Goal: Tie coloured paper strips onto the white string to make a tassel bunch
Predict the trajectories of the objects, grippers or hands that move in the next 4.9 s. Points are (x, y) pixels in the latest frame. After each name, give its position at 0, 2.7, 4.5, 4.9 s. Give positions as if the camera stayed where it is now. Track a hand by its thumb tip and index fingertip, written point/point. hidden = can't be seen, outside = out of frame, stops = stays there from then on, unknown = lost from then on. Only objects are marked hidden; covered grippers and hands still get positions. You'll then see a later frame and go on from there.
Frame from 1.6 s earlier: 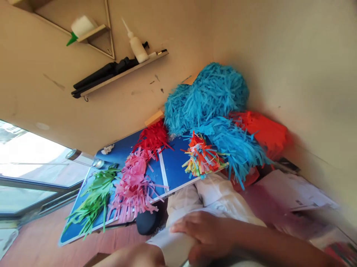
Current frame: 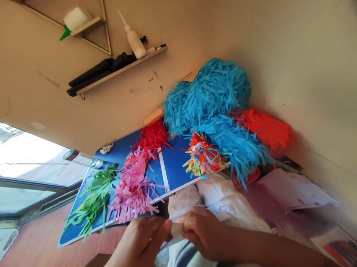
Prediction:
white printed packaging envelope: (176, 231) hidden (174, 188) (175, 186)

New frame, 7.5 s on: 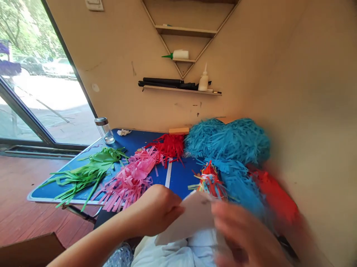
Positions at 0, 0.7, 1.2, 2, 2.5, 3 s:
white printed packaging envelope: (189, 218) (200, 212) (201, 217) (201, 220) (201, 215) (205, 217)
left hand: (186, 207)/(173, 222) (191, 193)/(193, 196) (191, 203)/(195, 203) (187, 199)/(189, 202) (186, 196)/(183, 197) (193, 204)/(188, 208)
right hand: (206, 233)/(208, 203) (212, 195)/(208, 192) (200, 195)/(197, 202) (197, 200)/(197, 202) (213, 202)/(211, 206) (210, 206)/(207, 214)

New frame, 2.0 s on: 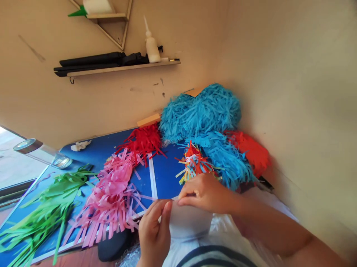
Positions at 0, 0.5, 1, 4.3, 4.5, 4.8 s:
white printed packaging envelope: (189, 220) (188, 213) (190, 220) hidden (202, 264) (207, 257)
brown paper envelope: (148, 120) (148, 120) (148, 120) (186, 204) (187, 206) (198, 217)
left hand: (168, 206)/(173, 205) (166, 202)/(165, 202) (173, 213)/(170, 217) unknown
right hand: (180, 201)/(181, 202) (197, 193)/(197, 196) (193, 206)/(192, 213) (203, 184)/(191, 178) (207, 212)/(195, 186) (202, 196)/(209, 205)

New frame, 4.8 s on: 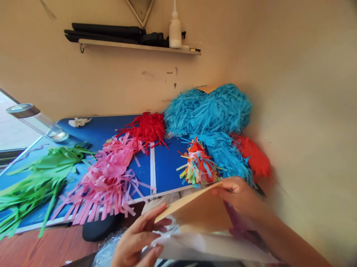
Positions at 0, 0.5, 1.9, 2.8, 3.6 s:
white printed packaging envelope: (209, 248) (205, 234) (156, 224) (200, 195) (205, 194)
brown paper envelope: (196, 210) (189, 208) (170, 209) (189, 171) (194, 171)
left hand: (160, 242)/(167, 244) (168, 240)/(176, 239) (176, 223)/(180, 234) (173, 213)/(170, 223) (176, 216)/(173, 220)
right hand: (209, 189)/(213, 200) (204, 191)/(206, 197) (188, 195)/(186, 197) (181, 208)/(182, 212) (176, 213)/(186, 204)

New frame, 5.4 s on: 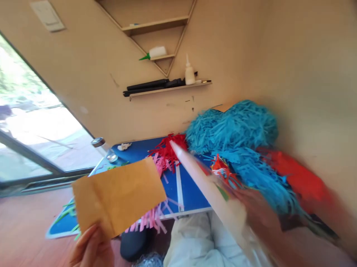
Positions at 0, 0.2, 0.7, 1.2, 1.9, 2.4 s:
white printed packaging envelope: (215, 197) (185, 194) (181, 179) (181, 179) (191, 180) (205, 175)
brown paper envelope: (119, 197) (146, 203) (175, 212) (158, 155) stops
multicoloured tassel bunch: (222, 171) (222, 171) (222, 171) (222, 171) (224, 182) (216, 208)
left hand: (98, 232)/(93, 230) (116, 227)/(110, 222) (148, 209)/(144, 198) (137, 146)/(136, 143) (185, 202)/(191, 194) (194, 195)/(200, 186)
right hand: (239, 205)/(228, 195) (206, 201)/(197, 196) (222, 173)/(229, 162) (211, 172)/(220, 159) (230, 187)/(225, 161) (222, 215)/(210, 202)

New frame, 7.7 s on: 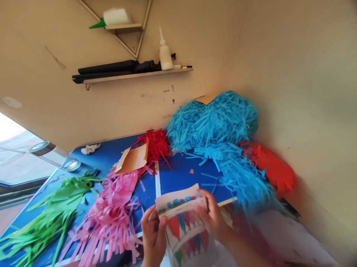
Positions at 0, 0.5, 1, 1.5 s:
white printed packaging envelope: (185, 228) (183, 229) (186, 233) (187, 235)
left hand: (163, 219)/(155, 208) (163, 210)/(164, 211) (163, 211)/(157, 200) (169, 216)/(167, 207)
right hand: (198, 208)/(198, 192) (196, 200)/(194, 201) (197, 199)/(195, 183) (194, 205)/(190, 197)

